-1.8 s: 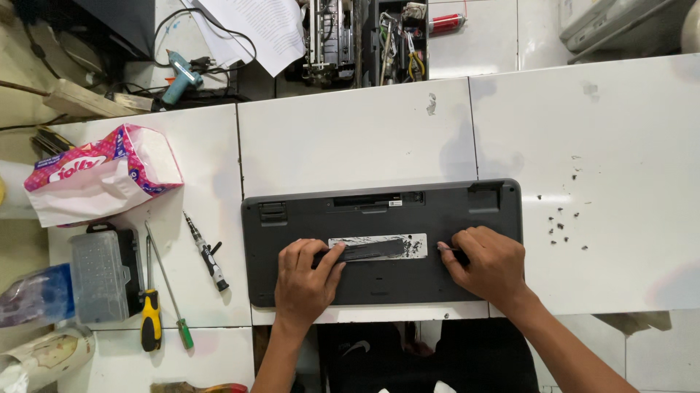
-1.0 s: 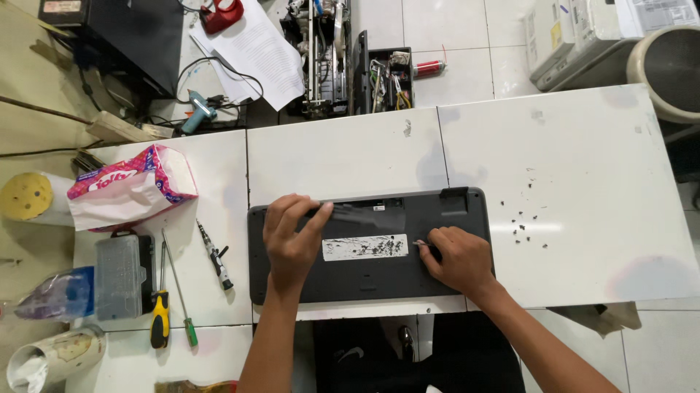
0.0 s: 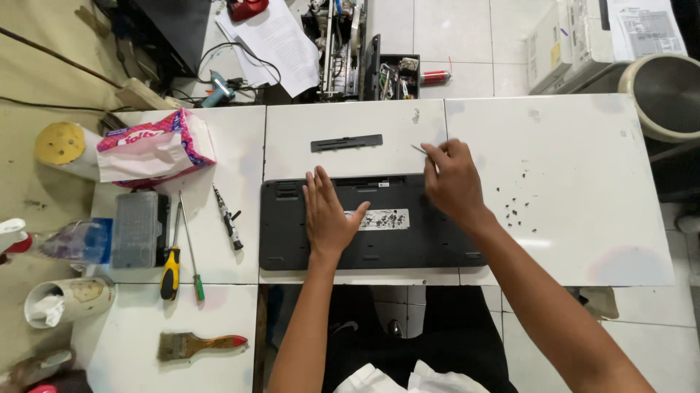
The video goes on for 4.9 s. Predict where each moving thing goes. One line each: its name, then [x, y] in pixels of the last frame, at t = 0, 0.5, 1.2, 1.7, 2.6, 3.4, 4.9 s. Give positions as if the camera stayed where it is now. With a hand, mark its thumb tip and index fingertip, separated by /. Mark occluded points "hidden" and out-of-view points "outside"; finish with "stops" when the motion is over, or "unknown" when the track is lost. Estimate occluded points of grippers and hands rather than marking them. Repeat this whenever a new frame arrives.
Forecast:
black and silver precision screwdriver: [227, 219] [227, 219] [327, 175] [385, 162] [376, 174] [376, 173] hidden
thin metal pry tool with black grip: [427, 155] [403, 155] [415, 155] stops
left hand: [369, 205]/[317, 166] [290, 201]/[262, 190] [353, 219]/[342, 208] [349, 217]/[347, 202] [347, 212]/[347, 196] stops
right hand: [429, 160]/[424, 149] [391, 157]/[406, 142] [316, 194]/[304, 174] [391, 164]/[385, 155] [373, 165]/[376, 167] [374, 163]/[380, 160] [356, 172]/[378, 172]

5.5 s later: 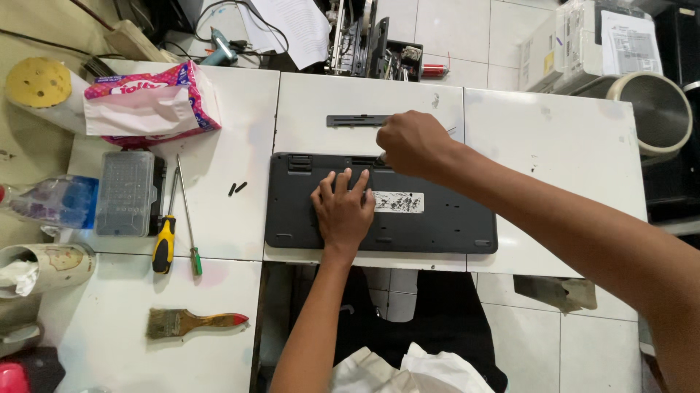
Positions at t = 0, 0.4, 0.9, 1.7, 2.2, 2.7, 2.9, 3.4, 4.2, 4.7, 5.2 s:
black and silver precision screwdriver: hidden [396, 152] [450, 147] [608, 160] [697, 215] [613, 201] [480, 183] [394, 167] [362, 153] [363, 149] [364, 144]
left hand: [367, 192]/[365, 176] [370, 167]/[366, 159] [288, 142]/[287, 139] [495, 181]/[491, 181] [494, 167]/[499, 172] [403, 166]/[403, 161] [356, 189]/[358, 179] [357, 187]/[351, 183] stops
right hand: [388, 152]/[394, 151] [401, 152]/[402, 145] [456, 153]/[452, 142] [604, 167]/[615, 157] [695, 225]/outside [621, 211]/[618, 200] [484, 191]/[480, 181] [390, 170]/[385, 164] [368, 137]/[384, 150] [353, 143]/[357, 140] [363, 134]/[375, 139]

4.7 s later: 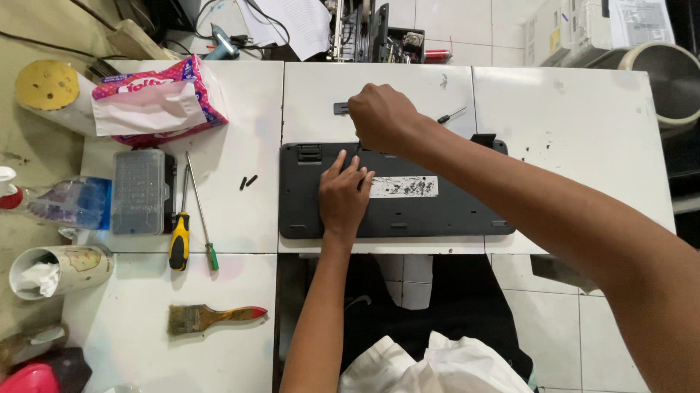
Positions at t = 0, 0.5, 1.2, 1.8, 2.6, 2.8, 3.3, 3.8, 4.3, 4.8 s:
black and silver precision screwdriver: [377, 132] [378, 127] [371, 137] hidden hidden hidden [404, 129] [619, 153] [637, 198] [515, 118]
left hand: [372, 172]/[366, 168] [372, 175]/[365, 168] [372, 174]/[365, 168] [372, 173]/[367, 169] [374, 173]/[368, 169] [374, 172]/[369, 167] [384, 147]/[378, 143] [522, 153]/[515, 150] [522, 183]/[519, 147] [400, 165]/[387, 152]
right hand: [367, 127]/[370, 124] [377, 117]/[389, 121] [374, 131]/[389, 134] [369, 125]/[378, 131] [366, 130]/[368, 128] [376, 126]/[380, 129] [415, 125]/[412, 121] [623, 167]/[628, 147] [643, 209]/[649, 200] [519, 130]/[518, 117]

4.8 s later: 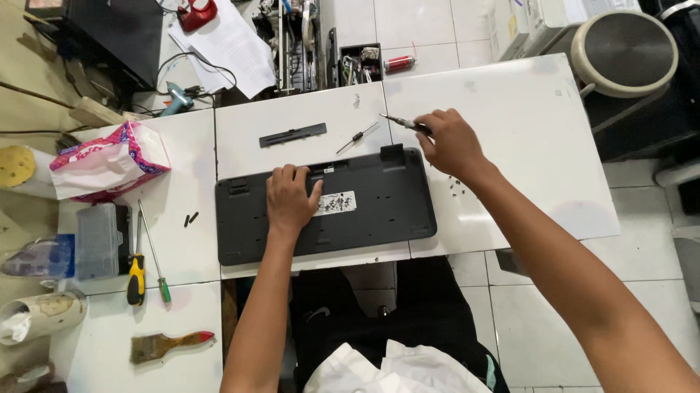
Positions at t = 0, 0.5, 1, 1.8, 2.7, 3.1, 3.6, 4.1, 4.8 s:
black and silver precision screwdriver: [411, 126] [377, 127] [390, 138] stops
thin metal pry tool with black grip: [358, 136] [358, 136] [344, 136] [447, 247] [431, 250] [423, 245] hidden hidden [448, 236]
left hand: [320, 184]/[307, 174] [345, 257]/[342, 201] [348, 257]/[346, 204] [399, 249]/[400, 190] [414, 251]/[401, 190] [412, 245]/[402, 201] [416, 242]/[414, 210] [427, 227]/[429, 206] [414, 229]/[429, 217]
right hand: [419, 136]/[417, 124] [377, 140]/[372, 128] [352, 138]/[356, 138] [449, 249]/[449, 245] [433, 258]/[430, 250] [427, 251]/[425, 243] [423, 245]/[435, 243] [436, 249]/[439, 234] [450, 242]/[460, 247]

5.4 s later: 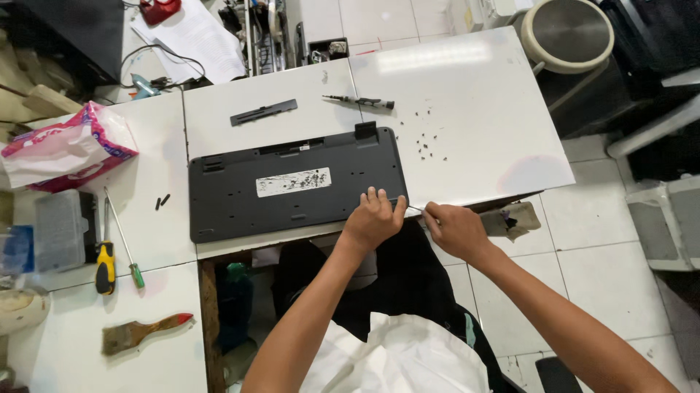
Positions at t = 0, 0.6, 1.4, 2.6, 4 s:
thin metal pry tool with black grip: [422, 212] [415, 212] [427, 215] [411, 199] [418, 191]
left hand: [393, 207]/[402, 198] [393, 205]/[394, 201] [396, 205]/[390, 208] [382, 202]/[388, 182] [389, 202]/[392, 180]
right hand: [425, 213]/[433, 221] [417, 214]/[423, 223] [427, 217]/[429, 221] [413, 201]/[413, 200] [395, 197]/[410, 197]

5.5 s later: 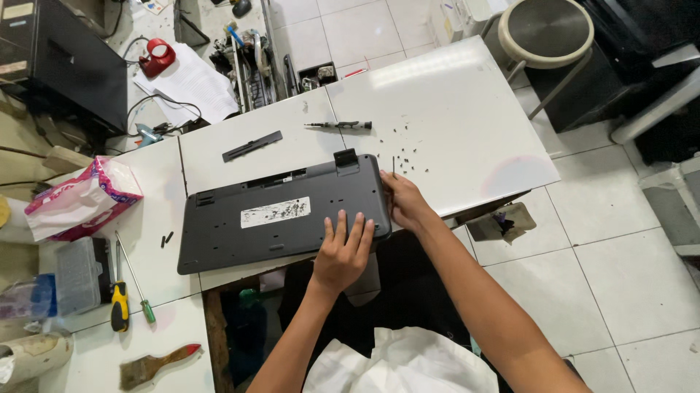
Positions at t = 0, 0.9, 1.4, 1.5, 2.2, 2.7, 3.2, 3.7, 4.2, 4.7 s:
black keyboard: [283, 214] [285, 230] [283, 224] [282, 223] [279, 221] [279, 218] [283, 225] [282, 230] stops
thin metal pry tool with black grip: [394, 177] [403, 200] [401, 198] [399, 199] [398, 192] [398, 188] [399, 194] [397, 183] [401, 173] [412, 182]
left hand: [362, 237]/[373, 221] [361, 270]/[369, 264] [362, 260]/[369, 251] [360, 258]/[367, 249] [359, 247]/[365, 238] [354, 246]/[362, 238] [360, 261]/[365, 254] [362, 271]/[366, 266] [305, 258]/[300, 245] [261, 249]/[223, 248]
right hand: [380, 169]/[381, 178] [385, 200]/[398, 210] [381, 196]/[395, 205] [382, 195]/[391, 206] [377, 193]/[389, 199] [374, 194]/[390, 194] [373, 204]/[391, 198] [373, 189]/[396, 191] [372, 183]/[394, 178] [385, 191]/[408, 191]

